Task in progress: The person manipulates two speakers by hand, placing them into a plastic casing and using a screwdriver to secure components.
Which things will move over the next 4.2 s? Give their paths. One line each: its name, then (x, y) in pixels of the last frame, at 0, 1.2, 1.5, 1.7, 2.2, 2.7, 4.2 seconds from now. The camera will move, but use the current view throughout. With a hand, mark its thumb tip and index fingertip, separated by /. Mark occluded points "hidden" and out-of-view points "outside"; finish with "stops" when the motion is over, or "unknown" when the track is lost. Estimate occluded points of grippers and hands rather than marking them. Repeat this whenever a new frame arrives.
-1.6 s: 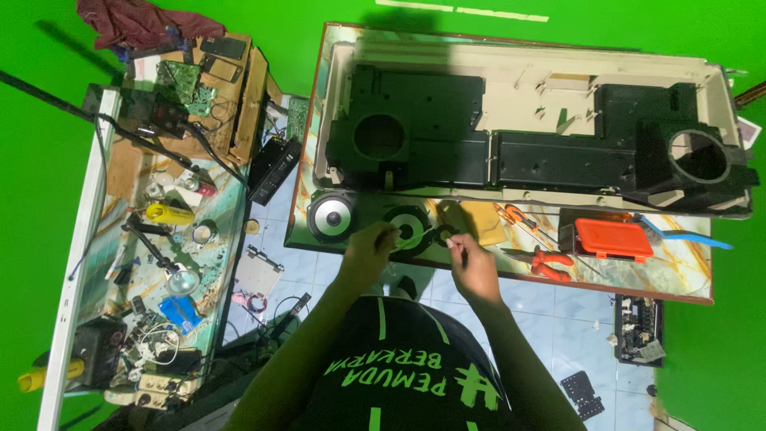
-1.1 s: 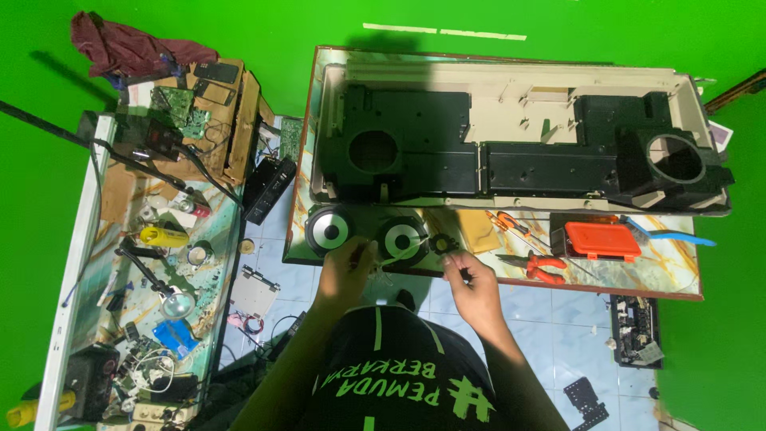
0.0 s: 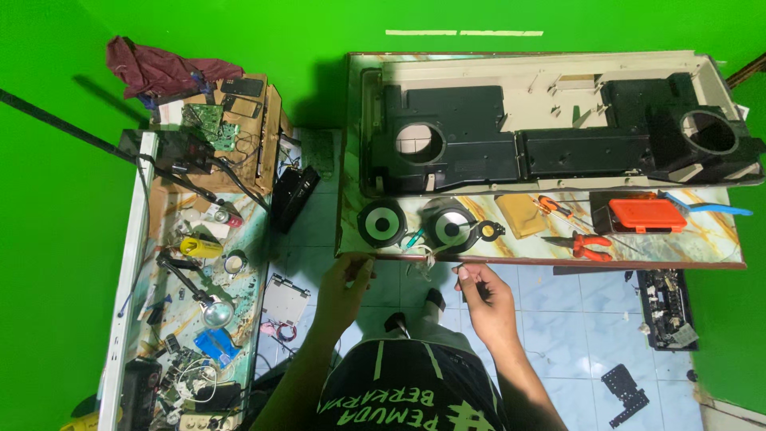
long screwdriver with orange and black handle: (569, 215) (569, 215) (569, 215) (569, 215) (569, 215) (569, 215) (544, 213)
left hand: (369, 266)/(372, 262) (396, 260)/(398, 265) (434, 254)/(435, 250) (465, 248)/(464, 254) (514, 247)/(514, 238) (523, 260)/(526, 245) (511, 228)/(501, 215)
right hand: (460, 274)/(454, 272) (485, 275)/(479, 274) (526, 267)/(524, 261) (556, 257)/(557, 254) (592, 250)/(588, 245) (542, 254)/(541, 237) (519, 233)/(516, 217)

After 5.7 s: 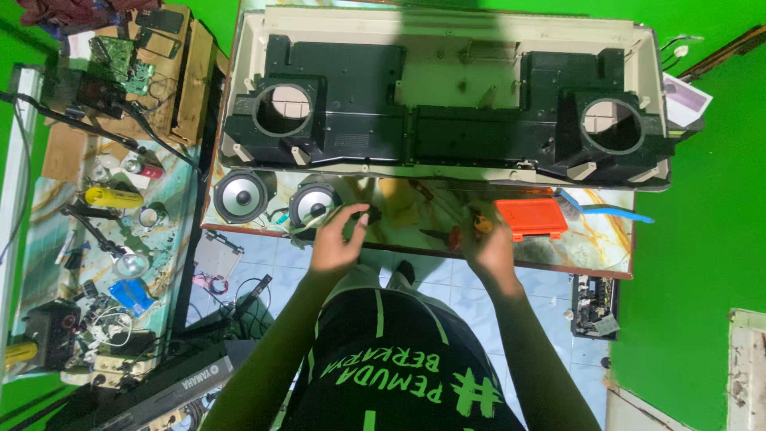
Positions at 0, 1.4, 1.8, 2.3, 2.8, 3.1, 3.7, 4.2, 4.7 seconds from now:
long screwdriver with orange and black handle: (479, 223) (340, 283) (333, 308) (341, 269) (390, 222) (411, 204) (415, 197) (412, 197) (426, 188)
left hand: (365, 220)/(365, 206) (288, 258)/(281, 244) (279, 277)/(279, 261) (273, 249)/(275, 237) (312, 224)/(313, 214) (299, 202)/(298, 183) (276, 194)/(297, 166) (277, 201)/(299, 165) (294, 198)/(293, 159)
right hand: (468, 219)/(469, 206) (341, 261)/(327, 254) (305, 285)/(301, 274) (315, 259)/(313, 248) (337, 229)/(335, 218) (357, 209)/(358, 204) (364, 204)/(366, 197) (365, 202)/(368, 199) (377, 198)/(381, 201)

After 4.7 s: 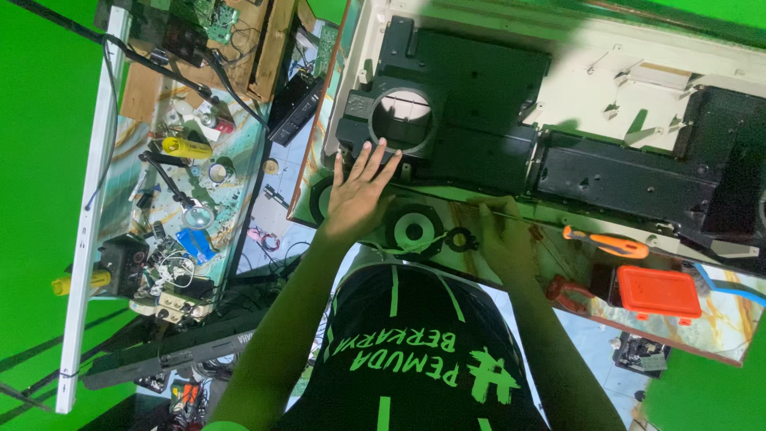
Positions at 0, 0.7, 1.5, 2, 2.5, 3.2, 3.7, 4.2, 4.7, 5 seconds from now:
long screwdriver with orange and black handle: (567, 232) (452, 171) (411, 202) (370, 250) (441, 249) (505, 227) (490, 220) (486, 228) stops
left hand: (390, 193)/(399, 152) (380, 193)/(398, 151) (388, 204)/(388, 174) (358, 209)/(358, 193) (378, 224)/(380, 204) (429, 225)/(425, 212) (425, 228)/(423, 210) (422, 234)/(422, 210) (422, 258)/(426, 256) (402, 239)/(394, 228)
right hand: (482, 211)/(482, 211) (482, 216)/(483, 205) (454, 231)/(457, 223) (422, 269)/(424, 256) (474, 278)/(475, 269) (505, 260)/(507, 255) (484, 253)/(495, 255) (478, 246)/(488, 238) (428, 235)/(443, 231) (436, 236)/(446, 232)

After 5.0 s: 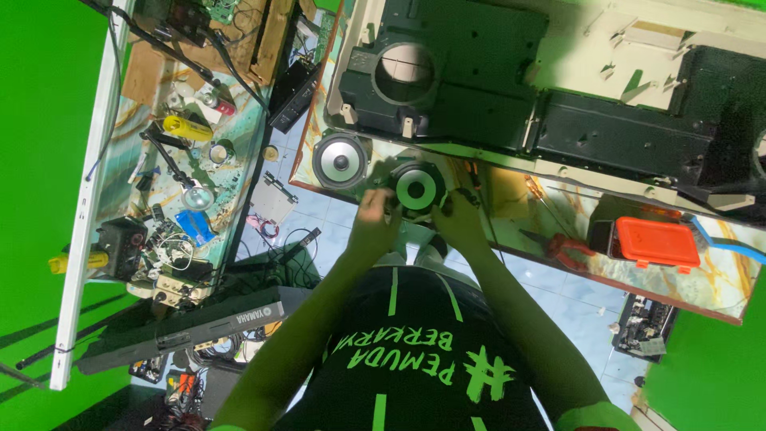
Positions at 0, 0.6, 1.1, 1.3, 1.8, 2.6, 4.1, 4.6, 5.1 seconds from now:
round speaker with silver cone: (340, 162) (340, 162) (340, 162) (340, 162) (340, 162) (340, 162) (349, 172) (362, 175) (366, 179)
round speaker with silver cone: (416, 189) (422, 189) (429, 189) (430, 185) (429, 176) (425, 194) stops
left hand: (400, 206)/(393, 196) (401, 220)/(398, 213) (410, 208)/(404, 214) (410, 197)/(400, 198) (397, 169)/(398, 166) (403, 122)/(400, 96) (344, 170)/(337, 162) (353, 169)/(351, 163) (360, 173)/(359, 166)
right hand: (434, 209)/(444, 207) (427, 213)/(444, 203) (439, 220)/(448, 198) (438, 223)/(440, 211) (456, 192)/(471, 168) (436, 118)/(437, 92) (444, 187)/(450, 181) (433, 147)/(442, 129) (428, 159)/(449, 147)

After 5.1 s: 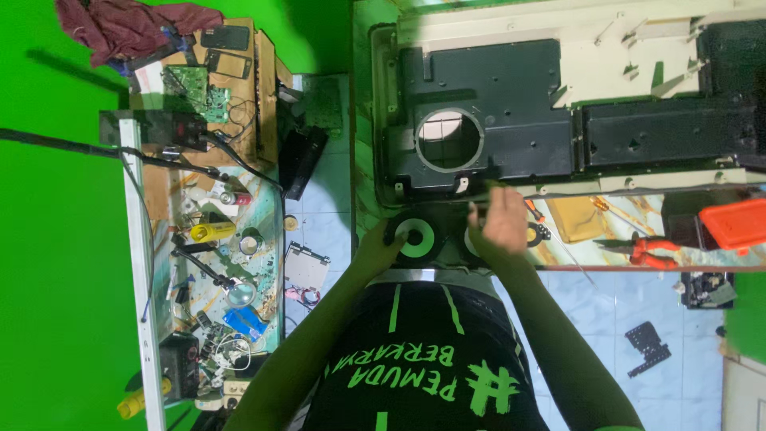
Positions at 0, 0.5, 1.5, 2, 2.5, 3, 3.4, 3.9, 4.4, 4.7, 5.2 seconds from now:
round speaker with silver cone: (414, 237) (416, 239) (410, 232) (403, 235) (416, 240) (451, 241) (492, 261) (574, 317) (604, 331) (597, 323) (616, 336)
round speaker with silver cone: (476, 241) (481, 236) (472, 235) (475, 241) (488, 252) (517, 253) (567, 287) (615, 350) (615, 372) (600, 374) (610, 389)
left hand: (406, 233)/(399, 223) (408, 229)/(397, 222) (400, 221)/(409, 214) (385, 215)/(400, 214) (408, 236)/(413, 225) (438, 227)/(449, 231) (473, 230)/(479, 232) (553, 278)/(553, 271) (586, 289)/(586, 290) (584, 284)/(583, 289) (606, 307)/(600, 312)
right hand: (472, 204)/(489, 185) (492, 236)/(509, 239) (481, 244)/(470, 237) (492, 237)/(476, 233) (512, 243)/(491, 243) (546, 248)/(518, 247) (598, 283)/(566, 284) (652, 360)/(609, 337) (651, 393)/(612, 360) (638, 399)/(601, 364) (639, 413)/(601, 389)

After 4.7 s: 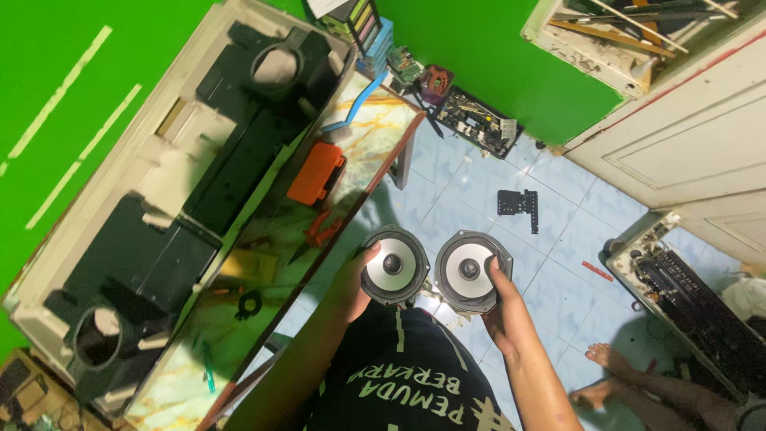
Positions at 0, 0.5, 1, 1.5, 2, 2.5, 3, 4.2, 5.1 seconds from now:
round speaker with silver cone: (393, 265) (417, 255) (480, 229) (536, 217) (573, 190) (614, 167) (610, 173) (585, 213) (585, 259)
round speaker with silver cone: (470, 271) (485, 273) (532, 252) (616, 250) (642, 237) (657, 238) (652, 241) (627, 286) (632, 320)
left hand: (374, 246)/(389, 242) (407, 238)/(419, 239) (477, 211)/(481, 210) (535, 200)/(539, 200) (575, 169)/(570, 178) (619, 144)/(615, 152) (617, 159)/(610, 167) (592, 202)/(585, 203) (589, 244)/(581, 250)
right hand: (496, 261)/(474, 259) (511, 268)/(482, 280) (560, 251)/(530, 249) (649, 247)/(609, 243) (677, 238)/(645, 235) (686, 244)/(658, 238) (681, 246)/(648, 243) (655, 291)/(622, 285) (657, 328)/(633, 323)

